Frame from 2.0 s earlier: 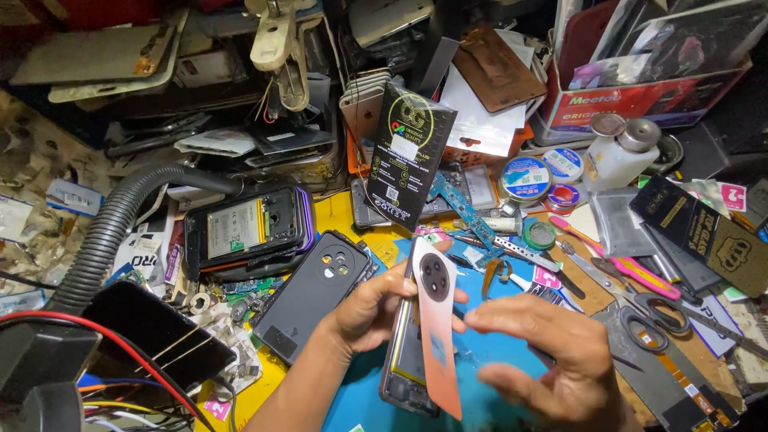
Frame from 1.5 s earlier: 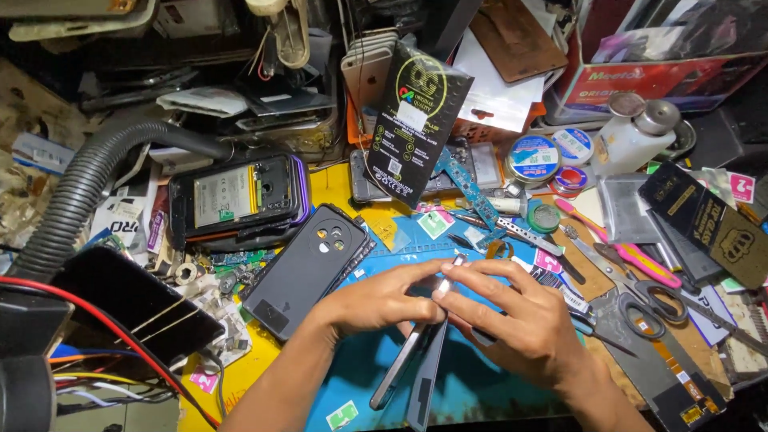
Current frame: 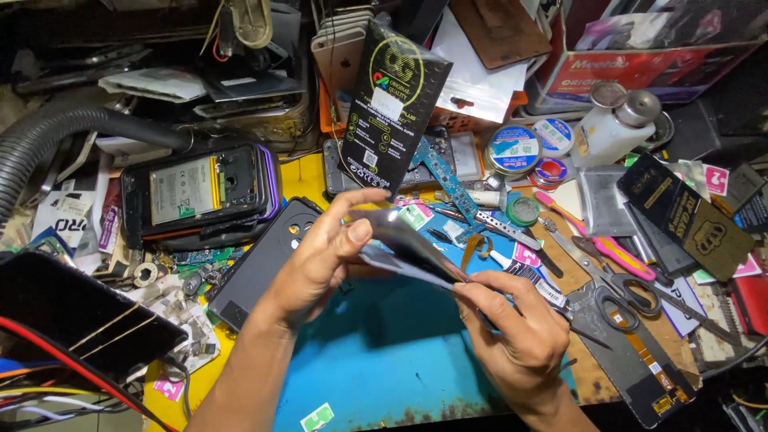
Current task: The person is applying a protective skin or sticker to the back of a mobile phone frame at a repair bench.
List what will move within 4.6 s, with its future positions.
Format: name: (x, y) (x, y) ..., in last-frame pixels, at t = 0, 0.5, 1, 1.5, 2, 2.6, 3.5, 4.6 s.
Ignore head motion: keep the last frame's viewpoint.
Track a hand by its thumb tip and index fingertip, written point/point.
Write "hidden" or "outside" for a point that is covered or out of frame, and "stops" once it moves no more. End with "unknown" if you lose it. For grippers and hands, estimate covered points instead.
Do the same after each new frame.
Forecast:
smartphone body with exposed battery: (414, 246) (416, 230) (425, 236) (427, 233) (431, 231) (431, 233) (431, 241) (429, 239)
peach Oppo back cover: (406, 266) (395, 244) (400, 245) (403, 248) (400, 247) (401, 245) (396, 251) (410, 243)
left hand: (367, 228)/(385, 201) (439, 261)/(347, 171) (441, 270)/(360, 168) (433, 268)/(352, 169) (431, 271)/(355, 176) (436, 268)/(357, 174) (428, 275)/(384, 197) (443, 270)/(364, 180)
right hand: (457, 293)/(458, 285) (471, 302)/(454, 282) (461, 297)/(460, 277) (469, 292)/(468, 275) (466, 300)/(464, 281) (468, 298)/(466, 277) (460, 305)/(462, 291) (462, 293)/(457, 277)

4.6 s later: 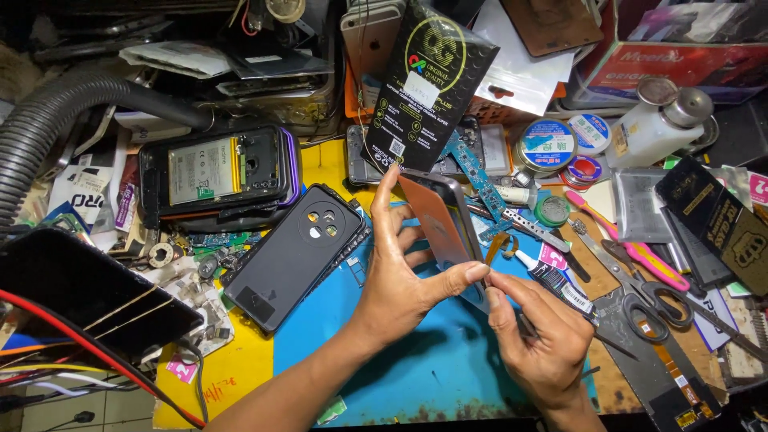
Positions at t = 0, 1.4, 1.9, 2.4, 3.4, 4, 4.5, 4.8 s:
smartphone body with exposed battery: (462, 234) (467, 244) (452, 254) (427, 258) (429, 255) (422, 251) (425, 267) (434, 279)
peach Oppo back cover: (442, 236) (467, 244) (452, 254) (439, 255) (471, 253) (468, 248) (471, 251) (476, 259)
thin black and gold pry card: (523, 324) (564, 303) (548, 300) (528, 296) (483, 336) (488, 328) (499, 345) (490, 340)
left hand: (479, 268)/(396, 168) (431, 229)/(413, 166) (404, 219)/(400, 167) (395, 230)/(467, 217) (468, 288)/(447, 214) (466, 294)/(452, 197) (473, 301)/(438, 224) (480, 303)/(446, 229)
right hand: (493, 292)/(487, 275) (520, 284)/(512, 270) (507, 287)/(489, 273) (488, 283)/(471, 273) (460, 320)/(456, 304) (458, 316)/(456, 307) (481, 337)/(478, 319) (482, 340)/(481, 320)

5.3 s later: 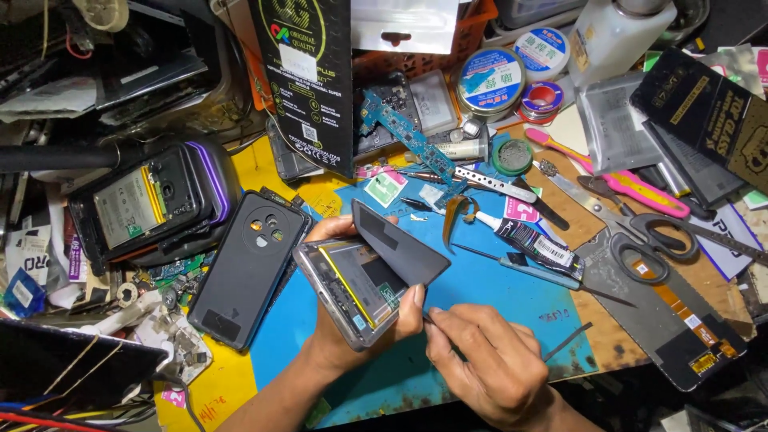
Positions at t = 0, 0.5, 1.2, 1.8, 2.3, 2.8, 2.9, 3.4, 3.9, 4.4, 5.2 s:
left hand: (420, 294)/(359, 228) (423, 288)/(365, 226) (422, 286)/(365, 224) (426, 287)/(369, 231) (427, 286)/(370, 230) (429, 288)/(373, 228) (425, 285)/(371, 229) (426, 285)/(370, 224) (419, 282)/(362, 220) (423, 292)/(368, 222) (424, 284)/(370, 215)
right hand: (427, 329)/(435, 317) (433, 306)/(435, 319) (434, 313)/(441, 329) (432, 309)/(430, 315) (433, 309)/(439, 322) (436, 305)/(432, 296) (434, 307)/(429, 293) (431, 301)/(433, 305) (426, 301)/(429, 297) (432, 298)/(430, 299) (438, 294)/(427, 284)

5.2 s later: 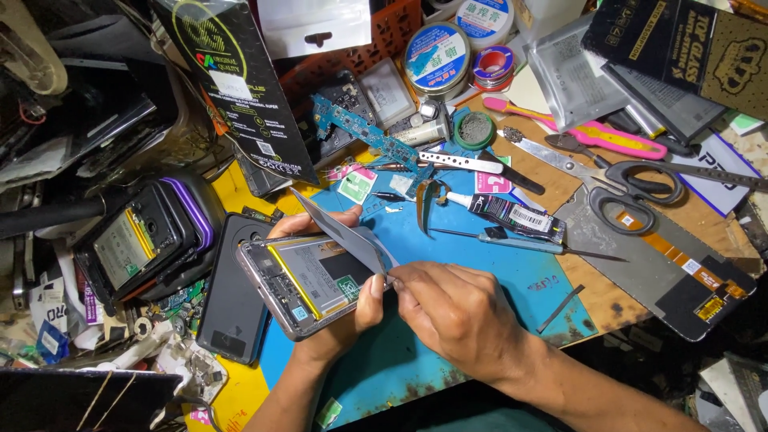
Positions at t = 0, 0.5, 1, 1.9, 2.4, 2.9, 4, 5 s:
smartphone body with exposed battery: (312, 281) (299, 269) (298, 250) (285, 249) stops
peach Oppo back cover: (348, 238) (331, 235) (313, 235) (309, 235) (317, 239) stops
thin black and gold pry card: hidden hidden hidden (363, 286) (436, 323) (397, 302) (376, 291) (394, 295)
left hand: (375, 279)/(315, 220) (364, 269)/(296, 204) (363, 270)/(277, 192) (346, 271)/(275, 196) (351, 273)/(317, 216) (347, 273)/(275, 201) (349, 270)/(302, 206) (342, 268)/(277, 197)
right hand: (404, 285)/(392, 277) (391, 276)/(385, 275) (377, 279)/(381, 283) (369, 292)/(367, 281) (431, 322)/(448, 303) (397, 312)/(401, 299) (382, 303)/(382, 293) (398, 304)/(398, 294)

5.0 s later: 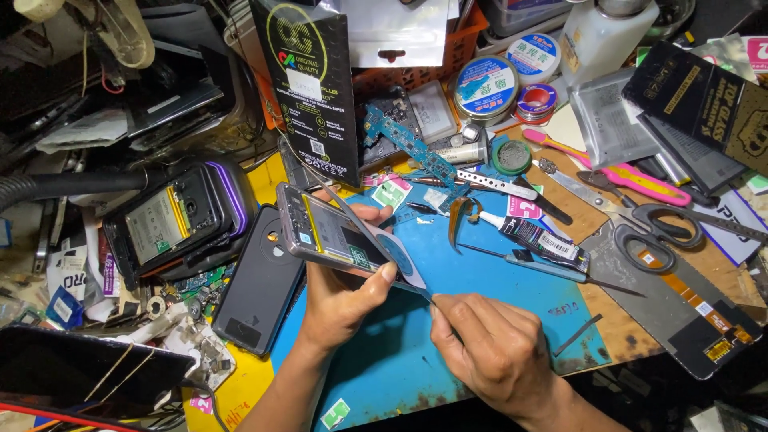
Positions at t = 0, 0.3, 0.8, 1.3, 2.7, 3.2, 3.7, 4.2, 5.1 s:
smartphone body with exposed battery: (340, 240) (346, 239) (364, 241) (374, 253) (371, 253) (374, 247) (375, 249) (387, 250) (382, 253)
peach Oppo back cover: (372, 235) (375, 235) (393, 235) (386, 233) (382, 241) (384, 239) (384, 242) (395, 242) (390, 240)
thin black and gold pry card: (430, 299) hidden hidden hidden (434, 306) (442, 308) (461, 296) (461, 286) (440, 289)
left hand: (390, 266)/(334, 192) (386, 264)/(365, 200) (397, 265)/(408, 216) (426, 293)/(411, 211) (408, 301)/(411, 235) (406, 283)/(404, 235) (397, 293)/(411, 230) (408, 296)/(423, 228) (411, 294)/(415, 235)
right hand: (433, 308)/(434, 299) (435, 310)/(424, 281) (454, 318)/(443, 296) (452, 315)/(443, 293) (440, 317)/(437, 292) (451, 317)/(448, 303) (474, 304)/(470, 291) (469, 303)/(476, 275) (432, 310)/(434, 295)

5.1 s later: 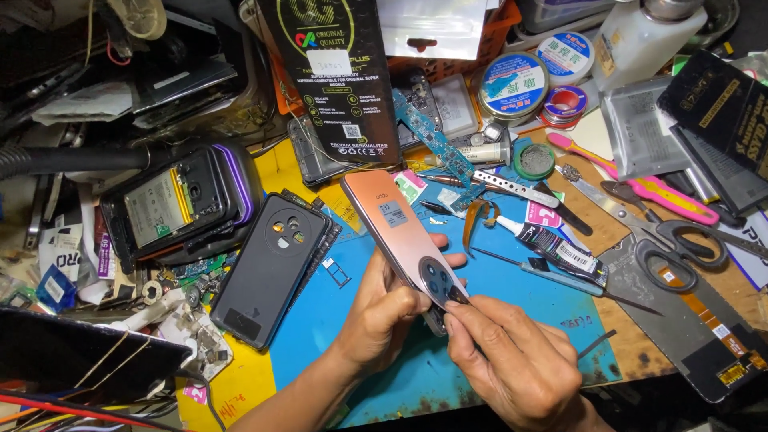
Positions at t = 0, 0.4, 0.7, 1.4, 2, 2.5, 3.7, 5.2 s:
smartphone body with exposed battery: (396, 254) (392, 255) (392, 254) (393, 255) (376, 256) (377, 254) (368, 242) (382, 237)
peach Oppo back cover: (406, 241) (401, 240) (400, 238) (403, 242) (389, 241) (391, 241) (381, 240) (402, 231)
thin black and gold pry card: (458, 298) (454, 292) (453, 289) (450, 302) (456, 292) (447, 284) (436, 271) hidden
left hand: (425, 300)/(431, 237) (421, 293)/(422, 242) (421, 290)/(420, 240) (415, 294)/(423, 228) (409, 286)/(398, 227) (420, 293)/(396, 223) (394, 273)/(360, 233) (425, 280)/(398, 252)
right hand: (449, 320)/(451, 304) (457, 313)/(454, 301) (452, 308)/(454, 299) (440, 325)/(447, 310) (445, 321)/(444, 296) (440, 322)/(436, 296) (434, 305)/(425, 283) unknown

